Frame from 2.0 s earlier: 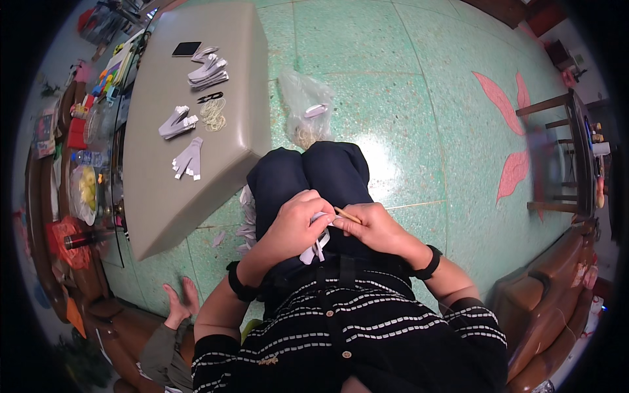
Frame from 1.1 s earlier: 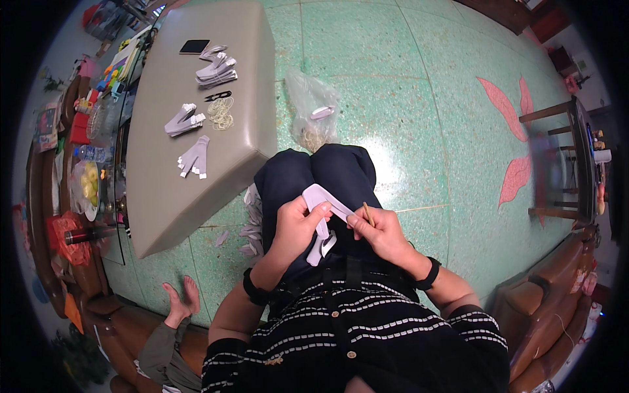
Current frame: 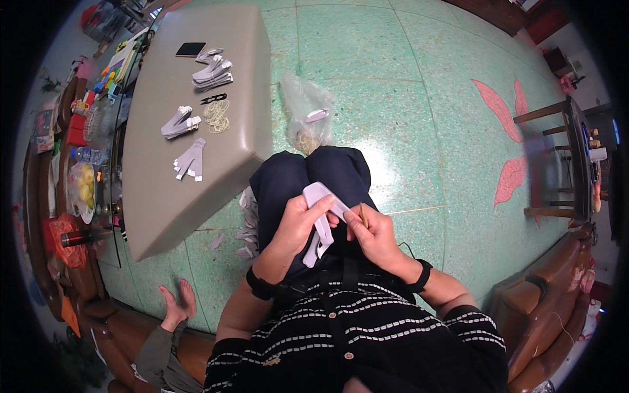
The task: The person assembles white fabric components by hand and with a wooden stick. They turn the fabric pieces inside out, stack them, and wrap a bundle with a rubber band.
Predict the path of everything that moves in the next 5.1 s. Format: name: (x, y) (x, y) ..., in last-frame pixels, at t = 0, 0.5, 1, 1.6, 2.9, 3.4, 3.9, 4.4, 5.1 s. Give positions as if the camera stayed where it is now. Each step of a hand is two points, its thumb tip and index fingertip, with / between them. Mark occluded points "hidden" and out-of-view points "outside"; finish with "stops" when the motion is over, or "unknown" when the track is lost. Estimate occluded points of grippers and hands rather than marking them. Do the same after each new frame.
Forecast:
wooden stick: (363, 217) (363, 220) (363, 223) (359, 200) (357, 202) (359, 200) (359, 197) (359, 194) (355, 210)
V-shaped white fabric piece: (320, 198) (325, 205) (314, 200) (338, 201) (341, 201) (343, 202) (342, 201) (343, 208) (321, 201)
left hand: (332, 202)/(334, 204) (335, 211)/(336, 214) (317, 190)/(324, 195) (334, 221)/(341, 222) (327, 209)/(326, 209) (324, 208)/(325, 204) (325, 216)/(328, 215) (329, 214)/(328, 215) (326, 207)/(330, 204)
right hand: (348, 215)/(349, 224) (343, 217)/(351, 222) (343, 225)/(347, 230) (335, 205)/(341, 210) (336, 207)/(341, 210) (340, 207)/(346, 208) (337, 209)/(339, 209) (337, 201)/(341, 200) (331, 221)/(331, 222)

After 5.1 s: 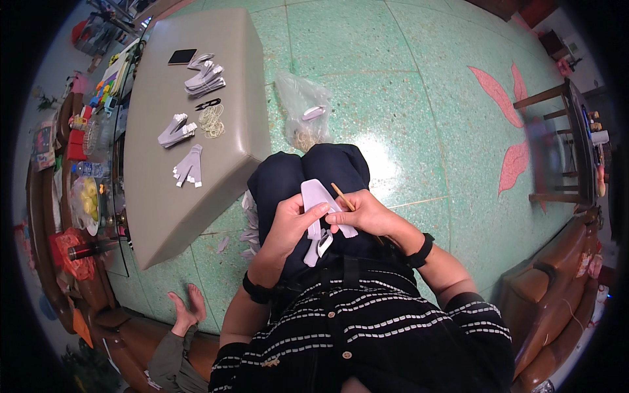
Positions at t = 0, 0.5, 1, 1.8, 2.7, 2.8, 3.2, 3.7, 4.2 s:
wooden stick: (352, 207) (354, 212) (361, 212) (351, 201) (359, 207) (361, 203) (354, 204) (356, 206) (339, 196)
V-shaped white fabric piece: (317, 199) (317, 199) (323, 198) (328, 211) (322, 203) (322, 203) (324, 203) (323, 198) (315, 202)
right hand: (329, 220)/(329, 221) (332, 214)/(336, 225) (338, 211)/(342, 221) (338, 214)/(338, 205) (335, 215)/(338, 208) (335, 214)/(338, 210) (335, 212)/(340, 212) (335, 212)/(341, 216) (329, 211)/(335, 210)

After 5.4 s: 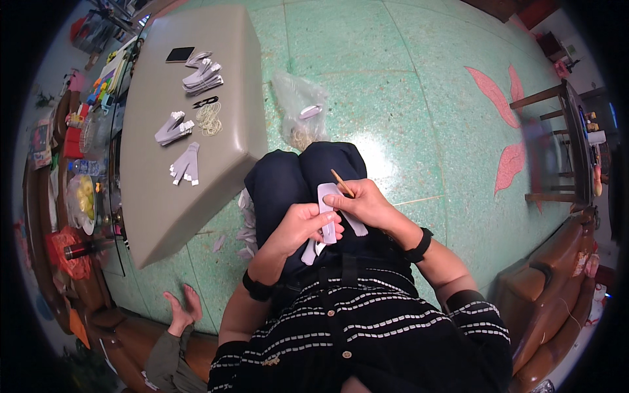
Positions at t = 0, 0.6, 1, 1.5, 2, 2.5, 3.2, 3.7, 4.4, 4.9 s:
wooden stick: (351, 194) (353, 195) (351, 197) (356, 187) (342, 197) (338, 199) (338, 210) (326, 185) (334, 204) (319, 195)
V-shaped white fabric piece: (330, 197) (334, 196) (334, 197) (339, 191) (316, 193) (310, 196) (303, 204) (318, 209) (300, 191) (213, 171)
left hand: (332, 217)/(338, 218) (326, 220)/(335, 218) (324, 216)/(333, 215) (325, 218)/(332, 213) (311, 195)/(309, 205) (308, 196)/(315, 197) (292, 185)/(301, 190) (318, 210)/(323, 212) (276, 182)/(304, 182) (205, 179)/(210, 170)
right hand: (328, 199)/(337, 206) (330, 199)/(334, 205) (328, 201)/(333, 206) (330, 190)/(340, 201) (321, 206)/(323, 210) (317, 204)/(322, 210) (321, 213)/(330, 221) (310, 195)/(314, 196) (319, 206)/(319, 217) (316, 181)/(312, 195)

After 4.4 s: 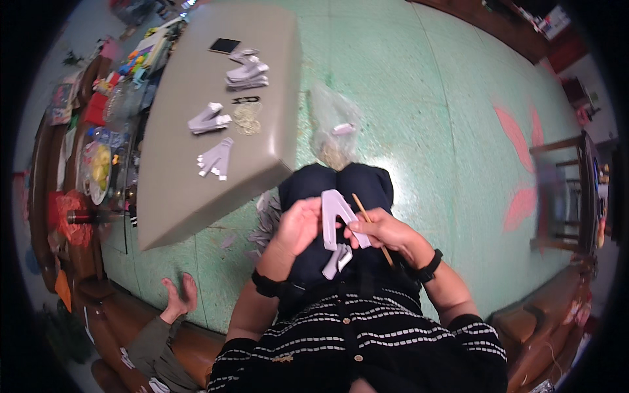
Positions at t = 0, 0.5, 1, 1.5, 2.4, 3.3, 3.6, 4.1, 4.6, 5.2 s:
wooden stick: (372, 228) (366, 218) (381, 212) (416, 185) (303, 188) (255, 122) (234, 116) (238, 123) stops
V-shaped white fabric piece: (335, 208) (246, 171) (229, 155) hidden hidden hidden hidden hidden hidden hidden
fanned stack of white fabric pieces: (216, 158) (216, 158) (216, 158) (225, 158) (270, 195) (249, 179) (245, 172) (302, 182) (318, 193) (302, 191)
left hand: (314, 196)/(341, 200) (237, 177)/(243, 169) (225, 153)/(222, 143) (227, 162)/(223, 150) (274, 198)/(275, 180) (250, 179)/(252, 173) (247, 177)/(249, 167) (287, 193)/(285, 161) (309, 205)/(306, 191) (314, 203)/(312, 194)
right hand: (351, 225)/(349, 236) (352, 202)/(345, 214) (369, 204)/(364, 214) (413, 175)/(404, 187) (316, 194)/(317, 193) (275, 143)/(273, 142) (254, 134)/(260, 130) (315, 178)/(310, 184) (341, 192)/(327, 188) (333, 213)/(325, 187)

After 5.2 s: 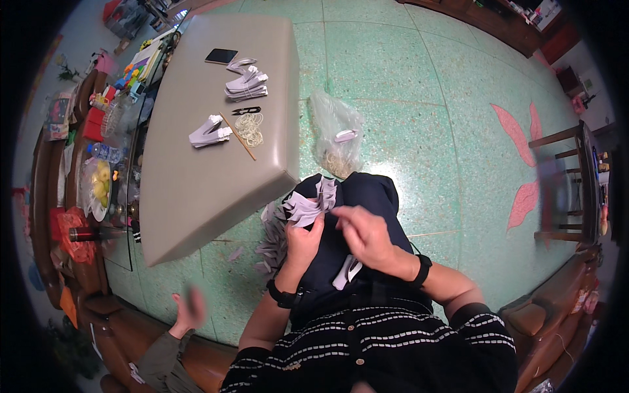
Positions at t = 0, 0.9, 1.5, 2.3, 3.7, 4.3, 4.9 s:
fanned stack of white fabric pieces: (311, 203) (303, 202) (334, 240) (341, 233) (334, 215) (329, 228) (309, 241)
left hand: (321, 213)/(319, 205) (321, 212)/(319, 200) (331, 233)/(333, 225) (329, 237)/(334, 235) (332, 223)/(328, 201) (310, 217)/(320, 202) (292, 219)/(307, 213)
right hand: (343, 223)/(334, 198) (328, 215)/(330, 204) (345, 233)/(347, 230) (348, 217)/(346, 215) (341, 222)/(340, 208) (409, 248)/(410, 246) (388, 301)/(391, 299)

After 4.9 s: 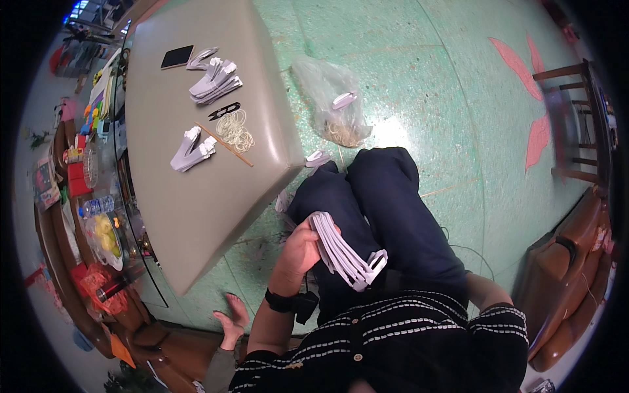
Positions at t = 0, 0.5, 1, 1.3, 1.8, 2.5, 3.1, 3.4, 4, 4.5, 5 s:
fanned stack of white fabric pieces: (339, 251) (336, 252) (331, 253) (329, 251) (334, 248) (357, 219) (354, 223) (354, 225) (360, 228) (370, 190) (367, 190)
neat stack of white fabric pieces: hidden hidden hidden hidden (457, 210) (410, 240) (390, 249) (385, 256) (376, 257) (336, 236) (347, 229)
left hand: (314, 232)/(328, 218) (312, 235)/(325, 220) (307, 236)/(320, 221) (307, 236)/(320, 220) (315, 238)/(326, 217) (347, 231)/(350, 225) (364, 249)/(359, 248) (356, 251)/(353, 249) (365, 258)/(361, 244) (332, 244)/(322, 202) (333, 235)/(341, 208)
right hand: (424, 269)/(427, 266) (423, 269)/(427, 266) (425, 272)/(431, 268) (427, 274)/(433, 270) (465, 214)/(467, 216) (440, 234)/(442, 236) (423, 220)/(418, 211) (395, 206)/(374, 195) (379, 238)/(356, 213) (382, 197)/(373, 191) (388, 206)/(381, 191)

